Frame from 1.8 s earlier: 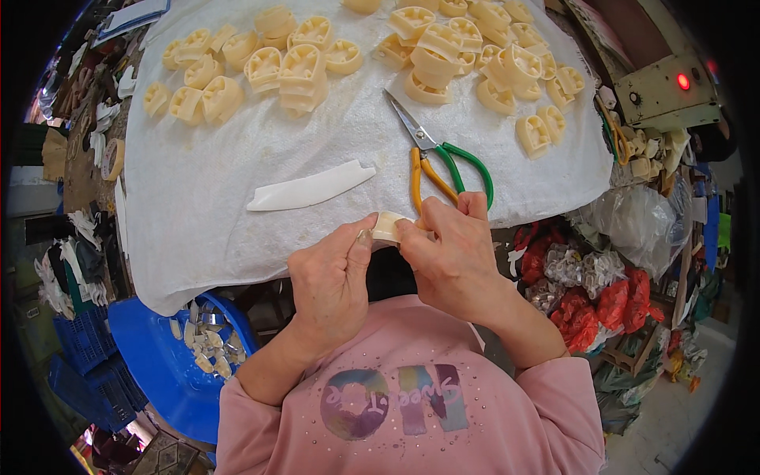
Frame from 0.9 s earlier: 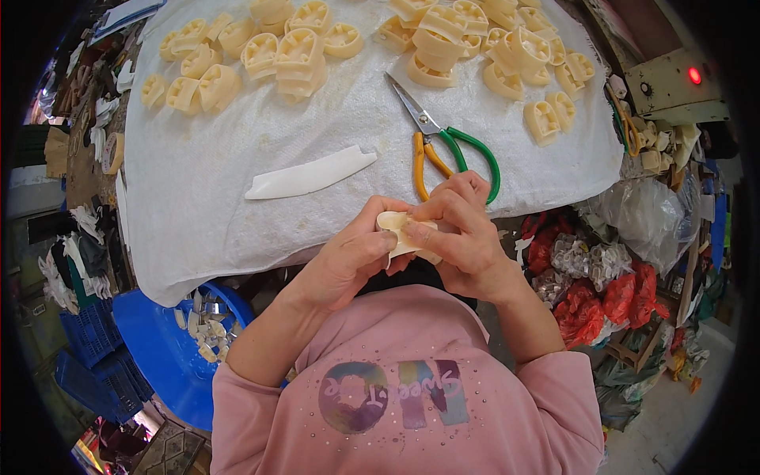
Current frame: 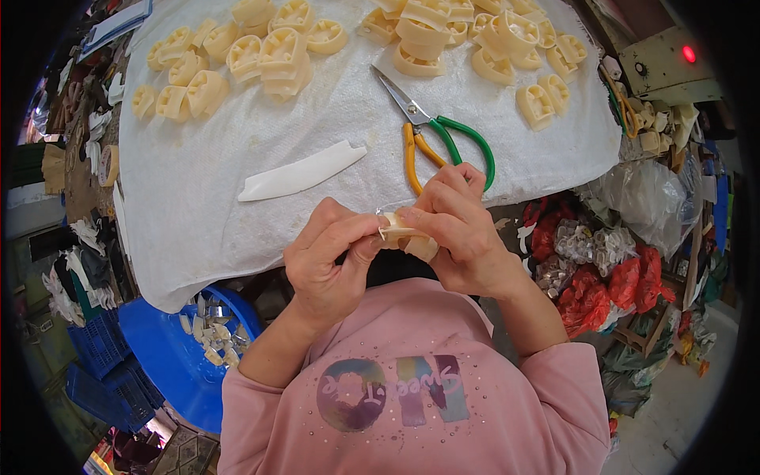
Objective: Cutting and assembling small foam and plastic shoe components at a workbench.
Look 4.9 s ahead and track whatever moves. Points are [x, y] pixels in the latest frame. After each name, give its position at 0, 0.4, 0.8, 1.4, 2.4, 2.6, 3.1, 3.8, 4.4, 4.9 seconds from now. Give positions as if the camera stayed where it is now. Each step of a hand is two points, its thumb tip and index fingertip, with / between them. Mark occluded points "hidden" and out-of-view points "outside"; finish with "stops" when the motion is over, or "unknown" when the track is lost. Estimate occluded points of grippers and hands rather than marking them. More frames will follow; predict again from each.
cream plastic shoe heel: [394, 229] [396, 238] [389, 219] [395, 230] [398, 219] [397, 216] [418, 244] [416, 231] [428, 241] [418, 221]
white and silver covering strip: [381, 224] [406, 219] [430, 215] [436, 200] [423, 202] [419, 205] [439, 237] [390, 218] [405, 223] [423, 200]
left hand: [385, 232]/[380, 217] [397, 237]/[388, 236] [375, 238]/[379, 234] [381, 249]/[381, 255] [383, 247]/[394, 245] [378, 240]/[391, 235] [401, 256]/[402, 262] [404, 226]/[393, 211] [418, 234]/[408, 224] [412, 231]/[408, 235]
right hand: [414, 241]/[398, 222] [421, 253]/[397, 236] [406, 247]/[389, 224] [460, 204]/[444, 182] [444, 219]/[420, 201] [433, 228]/[409, 197] [430, 254]/[407, 190] [427, 215]/[425, 197] [429, 200]/[439, 210] [438, 226]/[419, 165]

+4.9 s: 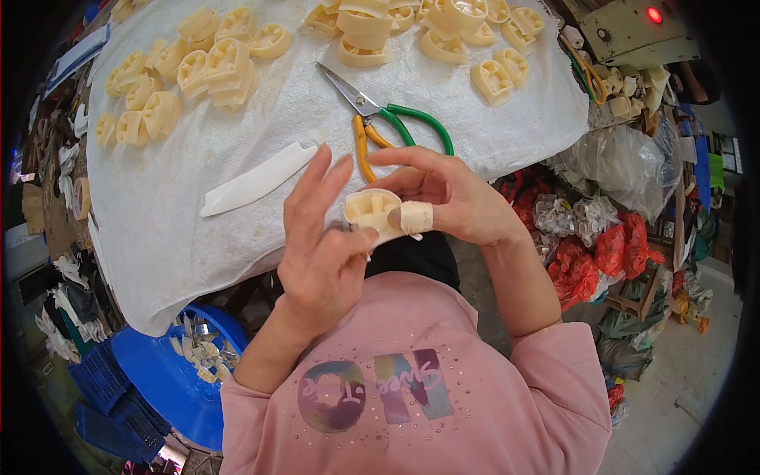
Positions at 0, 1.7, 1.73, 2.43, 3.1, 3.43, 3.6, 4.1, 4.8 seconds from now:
cream plastic shoe heel: [374, 215] [361, 244] [359, 241] [346, 223] [334, 208] [341, 207] [356, 205] [366, 234] [364, 206]
white and silver covering strip: [378, 192] [350, 212] [350, 208] [339, 192] [331, 174] [341, 194] [376, 198] [353, 260] [373, 168]
left hand: [370, 226]/[365, 231] [334, 208]/[344, 165] [329, 205]/[338, 164] [311, 195]/[324, 179] [321, 212]/[317, 160] [388, 262]/[313, 157] [380, 240]/[341, 165] [360, 250]/[356, 192] [375, 219]/[350, 165]
right hand: [394, 218]/[371, 158] [358, 219]/[335, 201] [358, 220]/[335, 197] [361, 224]/[339, 177] [363, 210]/[341, 166] [350, 226]/[347, 169] [371, 209]/[367, 163] [370, 205]/[373, 198] [391, 166]/[359, 159]

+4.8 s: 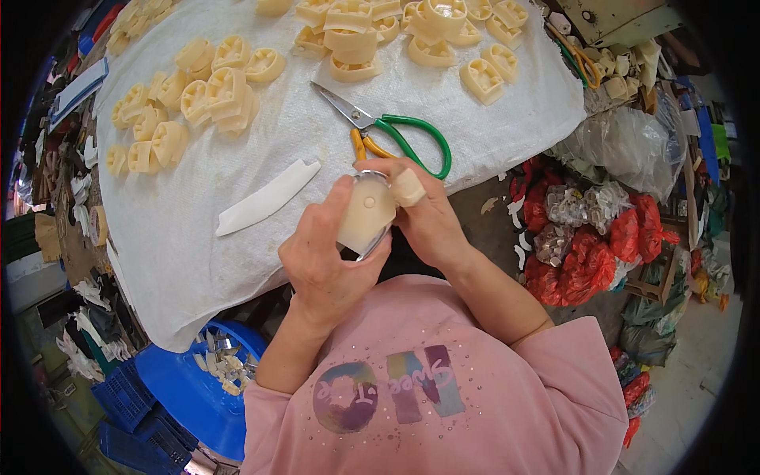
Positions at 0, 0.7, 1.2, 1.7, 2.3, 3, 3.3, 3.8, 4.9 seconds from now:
cream plastic shoe heel: [367, 214] [359, 203] [360, 188] [296, 212] [315, 215] [329, 214] [305, 208] [317, 218] [360, 184]
white and silver covering strip: [372, 177] [378, 175] [371, 155] [284, 235] [302, 243] [316, 241] [294, 238] [304, 244] [350, 211]
scissors with green and yellow handles: [362, 119] [362, 119] [362, 119] [361, 118] [434, 213] [407, 245] [435, 238] [435, 230] [484, 144]
left hand: [379, 225]/[348, 176] [375, 215]/[342, 168] [373, 222]/[322, 165] [319, 240]/[277, 172] [340, 240]/[296, 182] [355, 239]/[309, 185] [325, 233]/[282, 180] [342, 248]/[310, 183] [384, 209]/[348, 159]
right hand: [388, 174]/[359, 170] [361, 212]/[357, 155] [370, 190]/[369, 142] [400, 163]/[398, 119] [428, 258]/[427, 192] [431, 285]/[405, 248] [452, 278]/[427, 230] [469, 245]/[449, 206] [509, 190]/[498, 128]

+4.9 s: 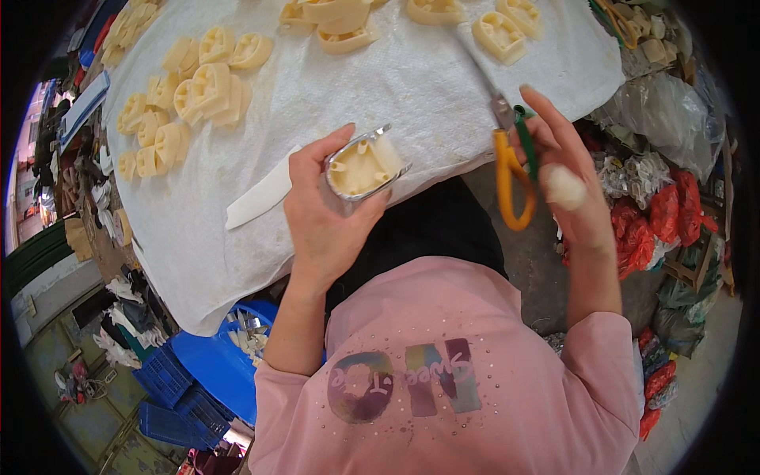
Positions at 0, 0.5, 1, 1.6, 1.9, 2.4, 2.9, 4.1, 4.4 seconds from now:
cream plastic shoe heel: [363, 166] [376, 157] [369, 158] [369, 155] [369, 155] [377, 152] [235, 271] hidden hidden
white and silver covering strip: [354, 197] [364, 185] [359, 185] [361, 180] [361, 180] [368, 178] [248, 266] hidden hidden
scissors with green and yellow handles: [503, 114] [547, 115] [491, 112] [465, 55] [460, 54] [497, 49] [398, 100] stops
white and silver covering strip: [261, 196] [261, 196] [261, 196] [261, 196] [261, 196] [261, 196] [261, 196] [249, 209] [245, 206]
left hand: [393, 192]/[347, 140] [369, 189]/[354, 136] [369, 183]/[353, 133] [375, 181]/[355, 133] [373, 182]/[353, 134] [374, 179]/[356, 131] [253, 272]/[215, 265] [271, 245]/[254, 231] [296, 232]/[284, 219]
right hand: [536, 171]/[521, 93] [525, 134]/[501, 71] [461, 146]/[439, 93] [442, 87]/[432, 39] [449, 83]/[433, 36] [464, 85]/[449, 35] [422, 133]/[417, 76] [290, 190]/[286, 186] [294, 191]/[287, 186]

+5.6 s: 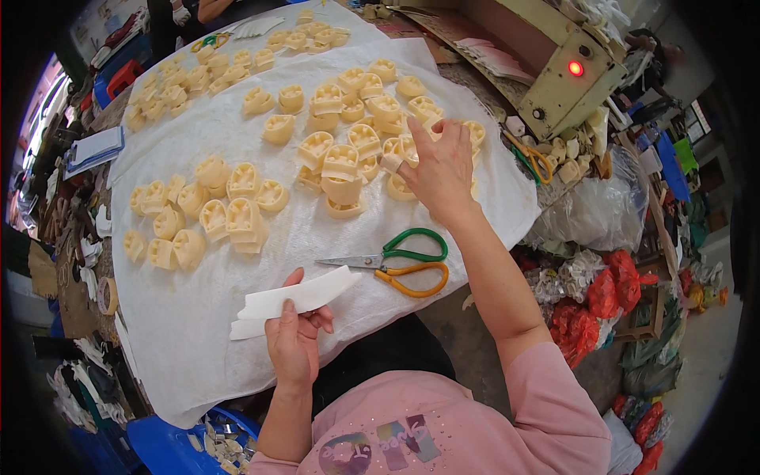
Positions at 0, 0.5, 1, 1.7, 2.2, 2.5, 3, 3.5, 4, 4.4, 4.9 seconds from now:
white and silver covering strip: [297, 296] [300, 299] [288, 299] [381, 173] [395, 177] [344, 177] [288, 315] [269, 347] [273, 352] [281, 334] [306, 339]
cream plastic shoe heel: [424, 152] [433, 162] [436, 161] [428, 166] [466, 159] [461, 191] [363, 328] [327, 350] [330, 341] [323, 331] [328, 332]
left hand: [286, 298]/[300, 271] [293, 302]/[308, 276] [275, 302]/[293, 277] [366, 181]/[376, 166] [387, 181]/[390, 158] [341, 180]/[360, 173] [278, 319]/[292, 290] [280, 343]/[299, 307] [283, 349]/[304, 308] [272, 348]/[279, 316] [301, 344]/[308, 330]
right hand: [413, 156]/[415, 125] [443, 178]/[429, 147] [448, 172]/[431, 144] [432, 173]/[412, 152] [467, 172]/[469, 143] [469, 196]/[466, 169] [369, 334]/[364, 305] [339, 337]/[326, 338] [347, 328]/[332, 326] [344, 333]/[332, 330] [357, 341]/[344, 339]

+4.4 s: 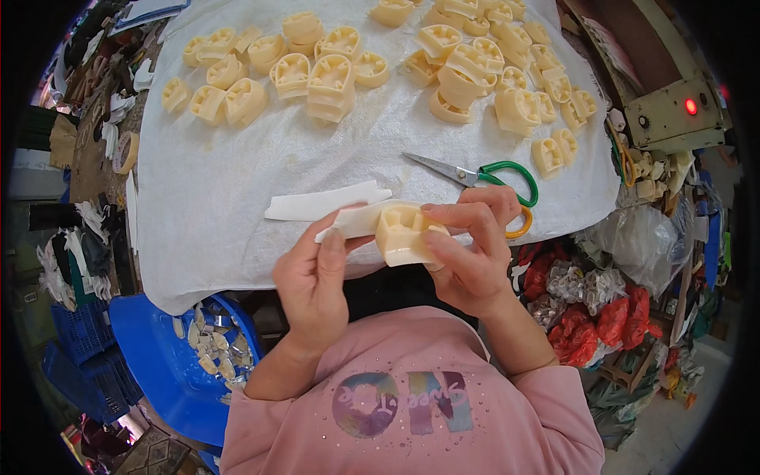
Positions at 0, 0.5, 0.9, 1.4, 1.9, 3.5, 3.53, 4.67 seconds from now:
white and silver covering strip: [359, 221] [375, 238] [390, 239] [397, 256] [404, 260] [456, 240] [449, 226] [461, 240]
cream plastic shoe heel: [408, 234] [400, 237] [407, 238] [411, 255] [416, 254] [418, 245] [408, 231] [432, 247]
left hand: [335, 238]/[351, 200] [366, 243]/[373, 228] [386, 252]/[391, 226] [397, 245]/[421, 229] [412, 241]/[428, 228] [400, 256]/[407, 252] [390, 252]/[397, 248] [415, 271]/[422, 270]
right hand: [427, 245]/[427, 235] [428, 259]/[418, 252] [418, 264]/[414, 254] [429, 269]/[420, 262] [434, 267]/[425, 259] [446, 264]/[431, 243] [446, 269]/[434, 243] [464, 251]/[444, 229]

